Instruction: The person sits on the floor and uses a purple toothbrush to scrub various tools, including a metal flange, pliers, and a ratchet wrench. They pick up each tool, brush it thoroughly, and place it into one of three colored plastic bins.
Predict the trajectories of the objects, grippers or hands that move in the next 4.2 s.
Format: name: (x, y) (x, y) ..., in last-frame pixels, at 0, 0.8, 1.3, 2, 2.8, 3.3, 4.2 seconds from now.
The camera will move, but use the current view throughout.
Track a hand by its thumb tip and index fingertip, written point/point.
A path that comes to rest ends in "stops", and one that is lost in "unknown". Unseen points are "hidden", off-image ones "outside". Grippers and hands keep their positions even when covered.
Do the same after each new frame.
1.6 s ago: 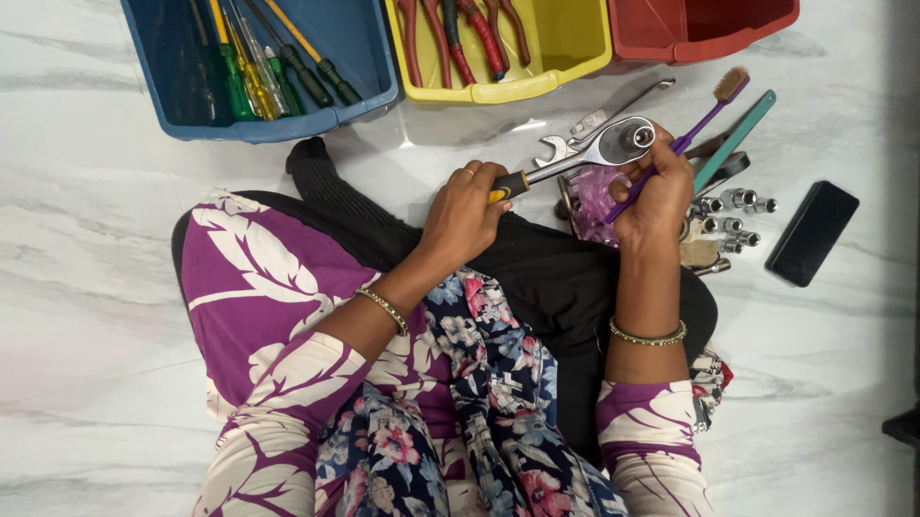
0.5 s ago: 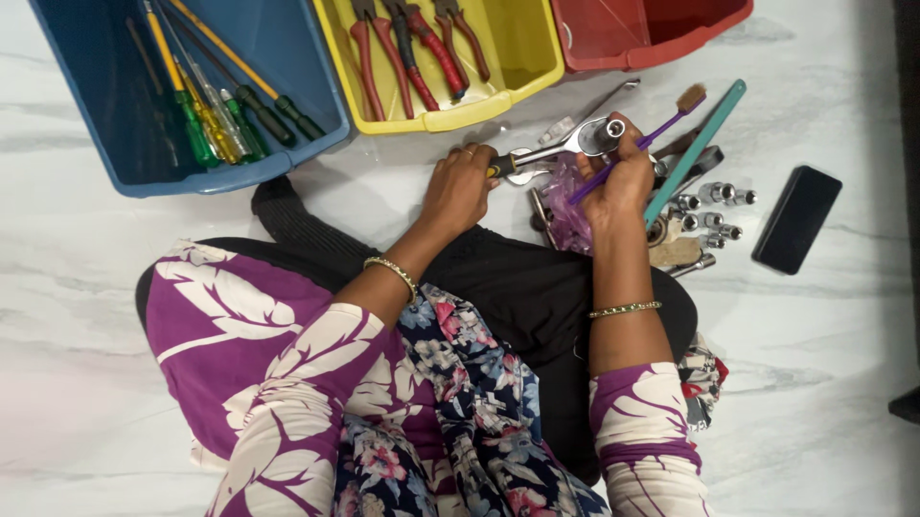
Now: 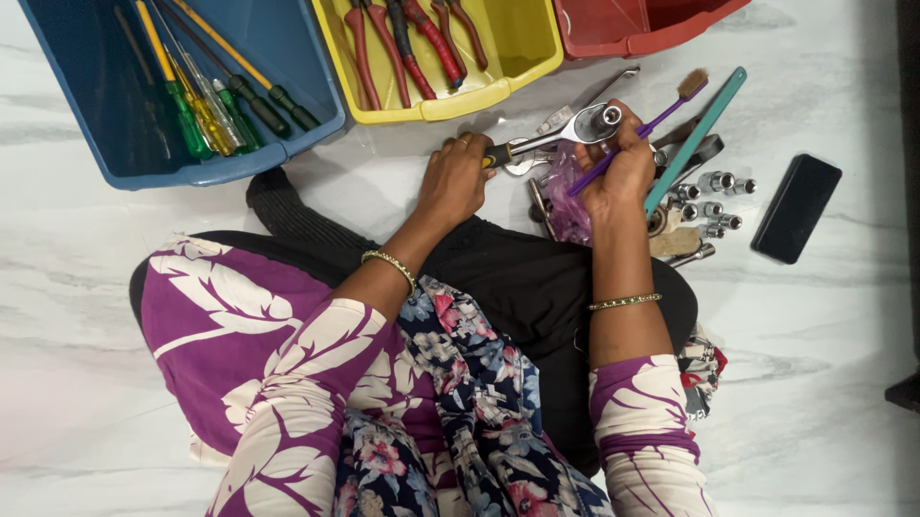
ratchet wrench with black and yellow handle: (535, 144) (534, 140) (532, 139) (540, 144) (532, 152) (528, 150) (494, 155)
purple toothbrush: (640, 134) (661, 134) (660, 125) (670, 124) (664, 120) (677, 123) (608, 120)
left hand: (490, 173)/(488, 147) (489, 173)/(486, 146) (490, 174)/(491, 143) (504, 176)/(496, 147) (505, 181)/(499, 151) (518, 178)/(500, 161) (475, 183)/(468, 172)
right hand: (632, 117)/(613, 102) (656, 120)/(629, 100) (656, 113)/(628, 96) (667, 107)/(634, 97) (659, 106)/(626, 103) (674, 106)/(637, 97) (598, 106)/(581, 91)

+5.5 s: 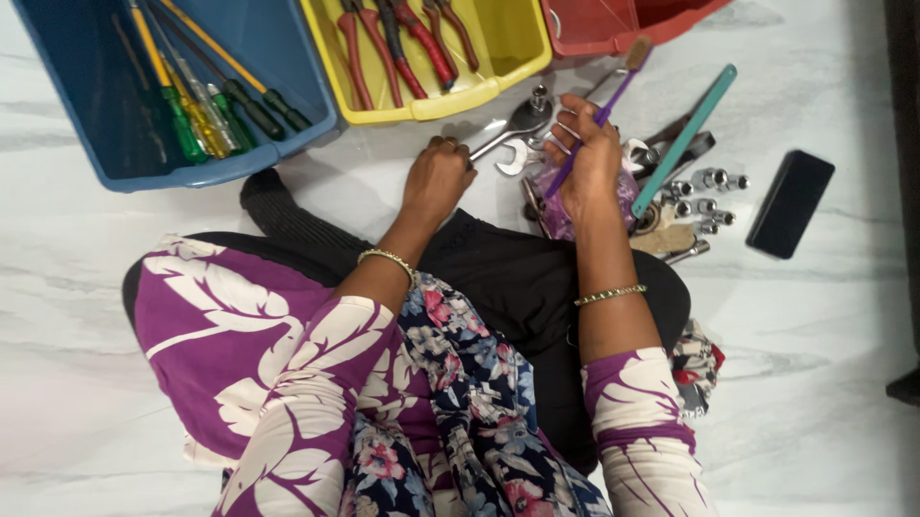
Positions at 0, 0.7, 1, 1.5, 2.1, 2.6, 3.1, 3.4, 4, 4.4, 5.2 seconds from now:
purple toothbrush: (598, 119) (587, 116) (568, 118) (521, 129) (495, 136) (489, 145) (480, 153) (472, 160) (455, 149) (453, 154) (448, 158)
left hand: (471, 173)/(462, 160) (470, 182)/(464, 137) (505, 173)/(499, 130) (500, 163)/(496, 135) (492, 167)/(495, 153) (489, 165)/(490, 149) (488, 170)/(486, 156) (483, 175)/(480, 165) (479, 176)/(479, 165) (473, 169)/(475, 150) (474, 171)/(485, 141)
right hand: (590, 103)/(566, 97) (572, 108)/(548, 108) (549, 110)/(528, 113) (510, 150)/(489, 133) (501, 154)/(490, 146) (497, 161)/(481, 145) (494, 166)/(477, 151) (490, 173)/(476, 160) (487, 171)/(482, 162) (477, 171)/(465, 158) (466, 164)/(463, 163)

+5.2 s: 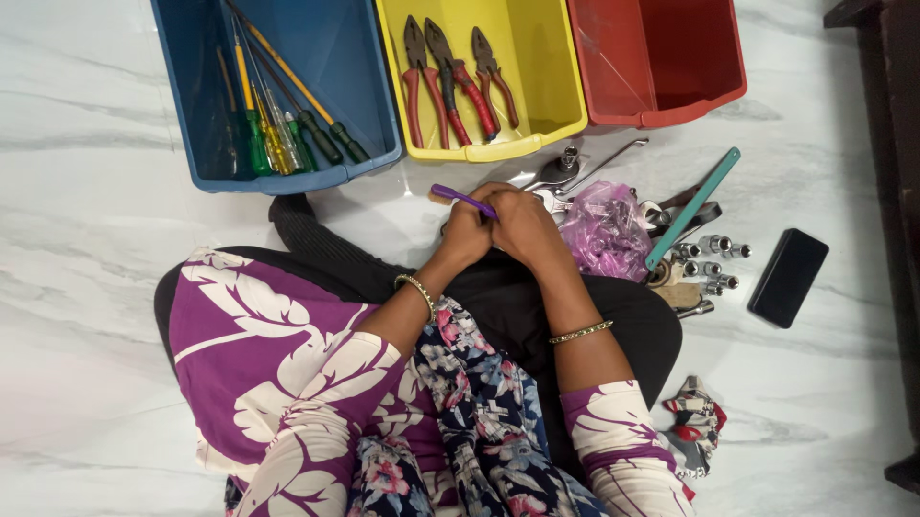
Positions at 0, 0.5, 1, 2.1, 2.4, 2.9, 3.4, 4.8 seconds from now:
purple toothbrush: (477, 205) (477, 207) (501, 180) (560, 158) (552, 164) (551, 64) (512, 72) (503, 56)
left hand: (499, 219)/(513, 194) (501, 213)/(504, 192) (488, 189)/(494, 166) (518, 160)/(525, 135) (513, 165)/(520, 134) (492, 61)/(491, 67) (483, 80)/(470, 93) (501, 39)/(483, 78)
right hand: (493, 213)/(490, 211) (497, 215)/(495, 213) (500, 187)/(488, 171) (529, 156)/(524, 147) (523, 160)/(520, 145) (522, 79)/(516, 58) (503, 88)/(494, 90) (492, 54)/(493, 56)

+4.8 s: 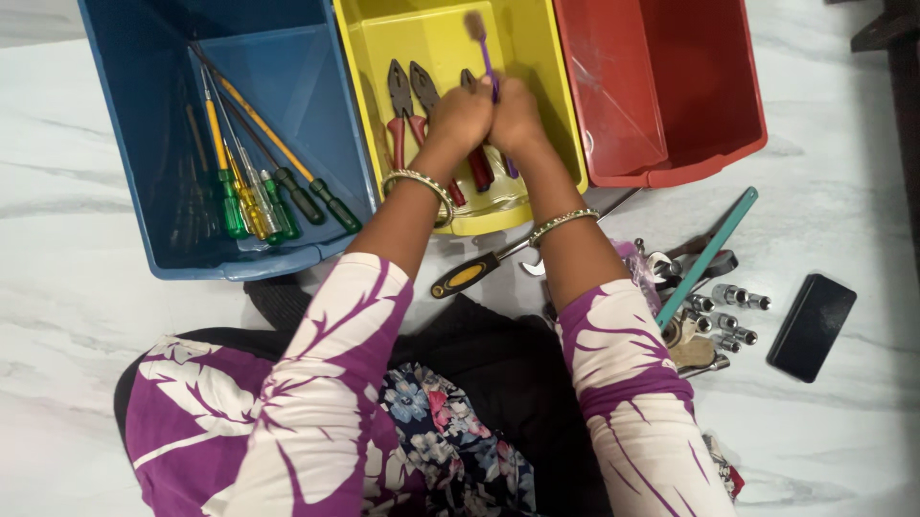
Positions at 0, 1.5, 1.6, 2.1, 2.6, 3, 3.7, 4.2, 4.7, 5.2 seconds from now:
ratchet wrench with black and yellow handle: (507, 253) (507, 253) (507, 253) (507, 253) (507, 253) (507, 253) (507, 253) (512, 273) (525, 257) (539, 257)
purple toothbrush: (493, 89) (620, 110) (631, 104) (632, 38) (486, 52) (494, 44) (617, 170) (626, 296) (648, 300) (705, 318)
black tape roll: hidden hidden hidden hidden outside (438, 16) (415, 65) hidden hidden hidden
blue tape roll with white core: hidden hidden hidden (605, 26) (483, 37) (479, 30) (461, 60) hidden hidden hidden
left hand: (490, 71)/(474, 108) (600, 118)/(591, 99) (606, 116)/(600, 96) (571, 43)/(566, 23) (454, 63)/(453, 34) (442, 74)/(446, 59) (563, 180)/(573, 140) (495, 322)/(504, 288) (501, 295)/(506, 256) (510, 274)/(507, 265)
right hand: (481, 88)/(483, 87) (607, 138)/(616, 131) (616, 132)/(625, 129) (606, 58)/(584, 41) (485, 66)/(485, 63) (485, 58)/(478, 52) (572, 190)/(572, 112) (592, 308)/(587, 270) (612, 297)/(606, 270) (675, 295)/(669, 279)

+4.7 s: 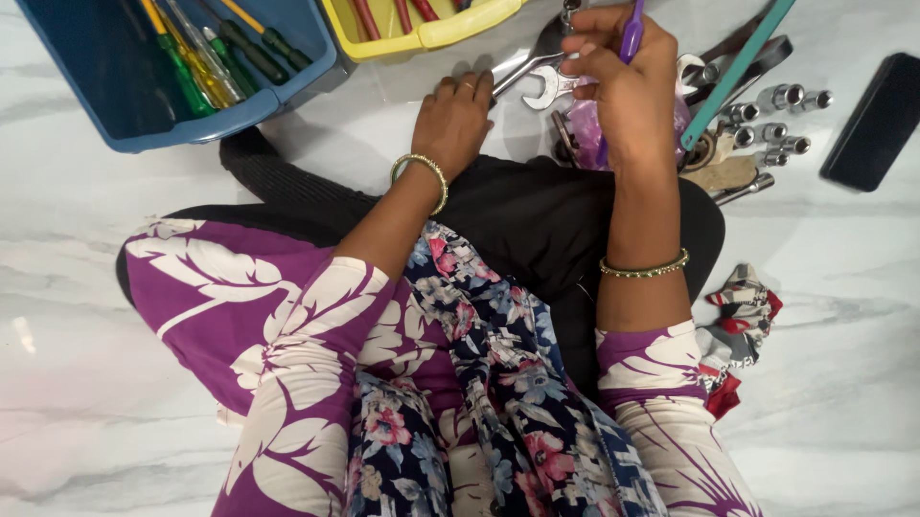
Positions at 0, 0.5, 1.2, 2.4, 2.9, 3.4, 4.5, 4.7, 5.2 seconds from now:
ratchet wrench with black and yellow handle: (506, 82) (521, 78) (481, 126) (382, 103) (381, 102) (386, 98) (381, 94) (385, 105) (390, 119)
purple toothbrush: (628, 46) (692, 48) (613, 84) (505, 93) (496, 96) (500, 101) (481, 91) (504, 74) (482, 112)
left hand: (485, 128)/(484, 78) (490, 99)/(487, 91) (448, 178)/(436, 148) (380, 157)/(377, 101) (375, 158)/(368, 93) (369, 151)/(357, 89) (366, 149)/(349, 80) (369, 151)/(355, 84) (386, 167)/(365, 106)
right hand: (588, 52)/(579, 22) (657, 27)/(649, 9) (582, 61)/(565, 32) (504, 97)/(504, 103) (491, 99)/(494, 122) (496, 108)/(501, 102) (479, 99)/(484, 85) (502, 80)/(495, 91) (489, 93)/(466, 118)

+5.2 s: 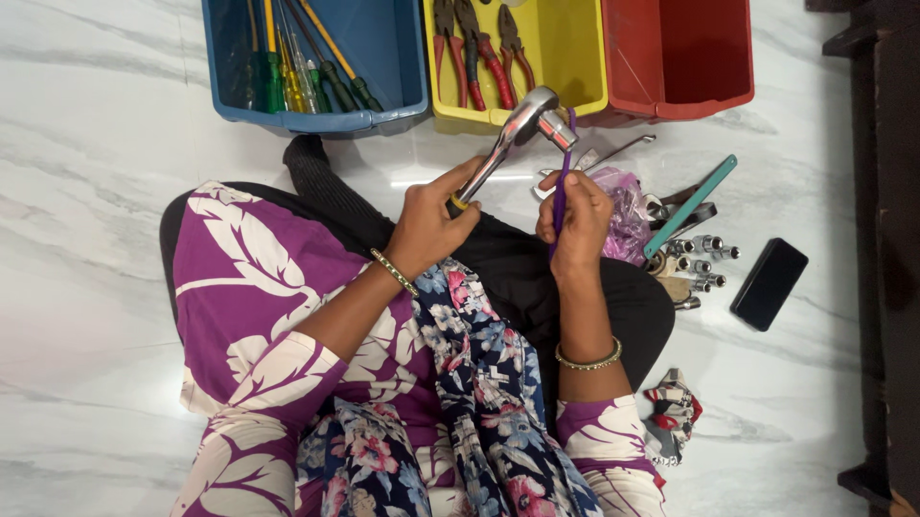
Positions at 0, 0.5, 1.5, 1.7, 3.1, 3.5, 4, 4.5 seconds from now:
ratchet wrench with black and yellow handle: (483, 171) (477, 182) (483, 188) (483, 188) (473, 170) (465, 166) (476, 192) (473, 191)
purple toothbrush: (562, 185) (532, 178) (564, 176) (569, 178) (558, 182) (501, 217) (547, 188) (525, 197)
left hand: (475, 206)/(479, 154) (483, 218)/(497, 168) (485, 224)/(510, 184) (485, 223)/(509, 184) (469, 181)/(496, 163) (427, 145)/(497, 155) (458, 176)/(510, 187) (461, 171)/(484, 202)
right hand: (574, 173)/(545, 187) (531, 183)/(526, 188) (561, 178)/(568, 173) (569, 179)/(578, 172) (554, 183)/(559, 177) (502, 214)/(506, 205) (540, 187)/(550, 176) (522, 197)/(530, 185)

